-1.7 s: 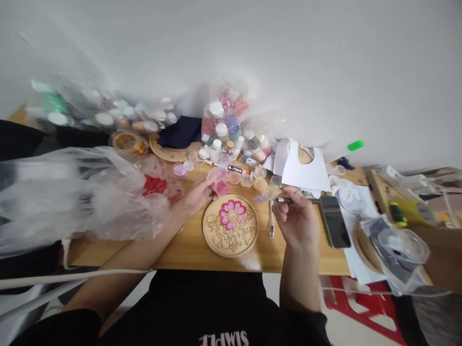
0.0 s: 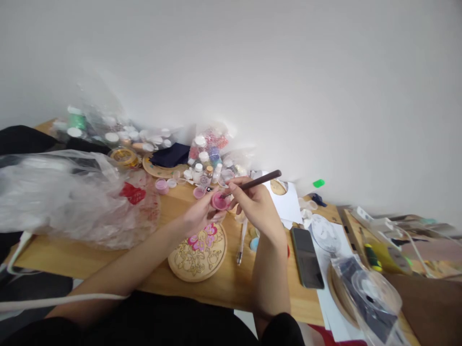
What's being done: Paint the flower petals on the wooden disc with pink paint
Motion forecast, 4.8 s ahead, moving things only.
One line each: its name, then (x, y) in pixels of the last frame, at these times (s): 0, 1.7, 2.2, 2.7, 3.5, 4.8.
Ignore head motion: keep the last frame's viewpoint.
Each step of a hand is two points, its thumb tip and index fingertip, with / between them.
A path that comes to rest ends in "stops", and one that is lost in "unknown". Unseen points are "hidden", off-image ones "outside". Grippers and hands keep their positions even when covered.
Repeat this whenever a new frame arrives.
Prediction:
palette knife with dark handle: (251, 184) (319, 189) (346, 196) (338, 201) (345, 196) (327, 191)
small pot of pink paint with flip lid: (221, 201) (270, 205) (292, 200) (296, 204) (294, 203) (285, 201)
left hand: (223, 183)/(224, 208) (198, 201)/(193, 210) (184, 205)/(178, 207) (124, 190)/(124, 191) (138, 189)/(137, 196) (152, 173)/(156, 166)
right hand: (226, 183)/(221, 188) (289, 180)/(279, 181) (320, 180)/(313, 183) (321, 187)/(314, 184) (318, 183)/(307, 186) (305, 178)/(299, 184)

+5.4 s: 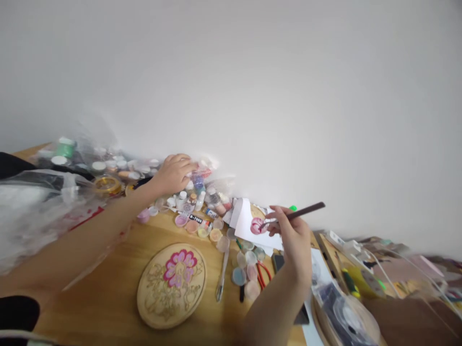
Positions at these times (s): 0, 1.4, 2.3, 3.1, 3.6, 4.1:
palette knife with dark handle: (292, 215) (272, 204) (265, 203) (268, 204) (263, 200) (232, 121)
small pot of pink paint with flip lid: (258, 226) (241, 213) (236, 213) (238, 212) (234, 208) (196, 142)
clear bag of pink, green and grey pigment jars: (147, 168) (147, 168) (146, 168) (144, 160) (149, 157) hidden
left hand: (186, 177)/(198, 171) (168, 176)/(185, 172) (147, 165)/(148, 162) (133, 130)/(126, 142) (139, 127)/(134, 136) unknown
right hand: (272, 204)/(271, 209) (257, 196)/(254, 199) (247, 196)/(250, 199) (253, 196)/(252, 200) (250, 189)/(245, 192) (211, 110)/(209, 120)

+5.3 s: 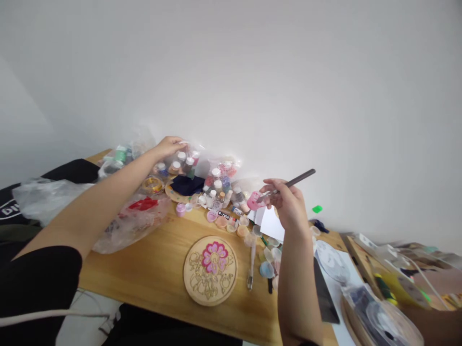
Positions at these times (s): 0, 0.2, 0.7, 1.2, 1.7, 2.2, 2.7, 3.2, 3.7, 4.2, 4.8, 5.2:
palette knife with dark handle: (287, 185) (285, 194) (281, 198) (285, 200) (288, 199) (286, 199) (284, 198) (284, 197) (284, 198) stops
small pot of pink paint with flip lid: (255, 201) (254, 208) (253, 212) (256, 213) stops
clear bag of pink, green and grey pigment jars: (183, 161) (179, 158) (169, 158) (176, 164) (182, 177) (169, 163) (174, 162) (175, 165) stops
left hand: (188, 145)/(188, 148) (178, 143)/(181, 144) (165, 142)/(167, 145) (172, 158)/(168, 161) (174, 179)/(169, 177) (172, 156)/(166, 158) (172, 152)/(170, 154) (173, 154)/(170, 153) (171, 151)/(171, 149) (170, 152)/(171, 155) (173, 155)/(166, 157) (173, 153)/(172, 157)
right hand: (270, 179)/(265, 183) (270, 189)/(264, 191) (267, 193)/(261, 195) (272, 193)/(266, 195) stops

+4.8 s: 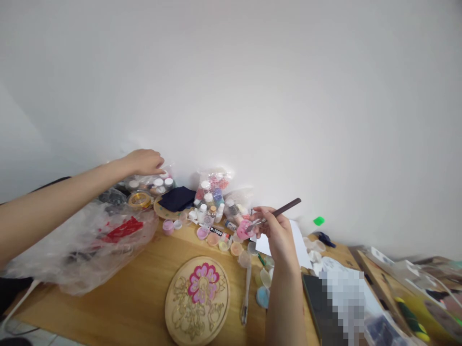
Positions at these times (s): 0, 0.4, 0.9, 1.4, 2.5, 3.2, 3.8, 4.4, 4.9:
palette knife with dark handle: (274, 213) (277, 213) (280, 214) (279, 214) (279, 214) (280, 213) (259, 212) (201, 224) (191, 229)
small pot of pink paint with flip lid: (245, 230) (248, 229) (251, 229) (250, 229) (250, 229) (251, 228) (232, 231) (174, 242) (166, 242)
left hand: (161, 169)/(154, 171) (160, 167)/(160, 172) (163, 172)/(161, 176) (167, 174)/(161, 175) (161, 172)/(163, 178) (162, 170)/(159, 174) (162, 170)/(162, 173) (165, 172)/(164, 173) (167, 172)/(165, 173)
right hand: (258, 206)/(255, 210) (261, 206)/(257, 211) (264, 205)/(259, 210) (263, 205)/(259, 210) (263, 205)/(258, 210) (264, 205)/(259, 210) (243, 208)/(241, 212) (182, 221)/(185, 225) (173, 228)/(176, 226)

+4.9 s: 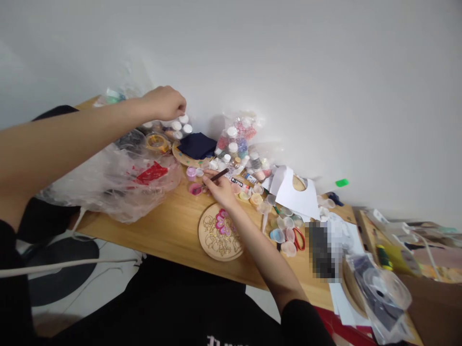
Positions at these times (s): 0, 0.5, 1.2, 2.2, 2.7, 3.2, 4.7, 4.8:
palette knife with dark handle: (214, 178) (211, 176) (213, 178) (203, 185) (201, 179) (206, 184) (197, 201) (198, 201)
small pot of pink paint with flip lid: (195, 188) (175, 204) stops
right hand: (197, 175)/(199, 174) (208, 172)/(214, 179) (217, 168)/(220, 174) (210, 184)/(206, 185) (209, 178)/(207, 177) (216, 186)/(212, 186) (206, 202)/(203, 206) (209, 200)/(205, 205)

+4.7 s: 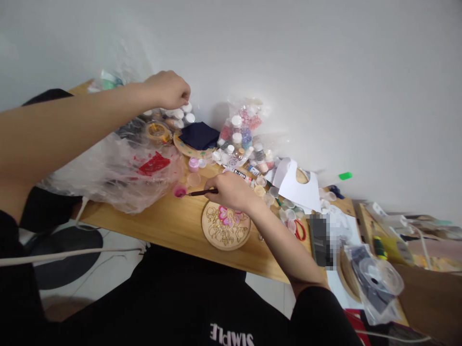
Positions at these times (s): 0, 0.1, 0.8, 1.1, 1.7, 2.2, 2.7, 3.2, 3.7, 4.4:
palette knife with dark handle: (200, 192) (201, 192) (206, 191) (204, 186) (197, 181) (199, 182) (203, 189) (207, 193) (205, 193) (200, 191)
right hand: (209, 193)/(206, 198) (212, 192)/(208, 197) (212, 193)/(207, 195) (206, 188)/(205, 186) (195, 180)/(195, 177) (201, 183)/(199, 181) (215, 188)/(211, 194) (220, 192)/(217, 195) (216, 193)/(213, 196) (216, 192)/(211, 195)

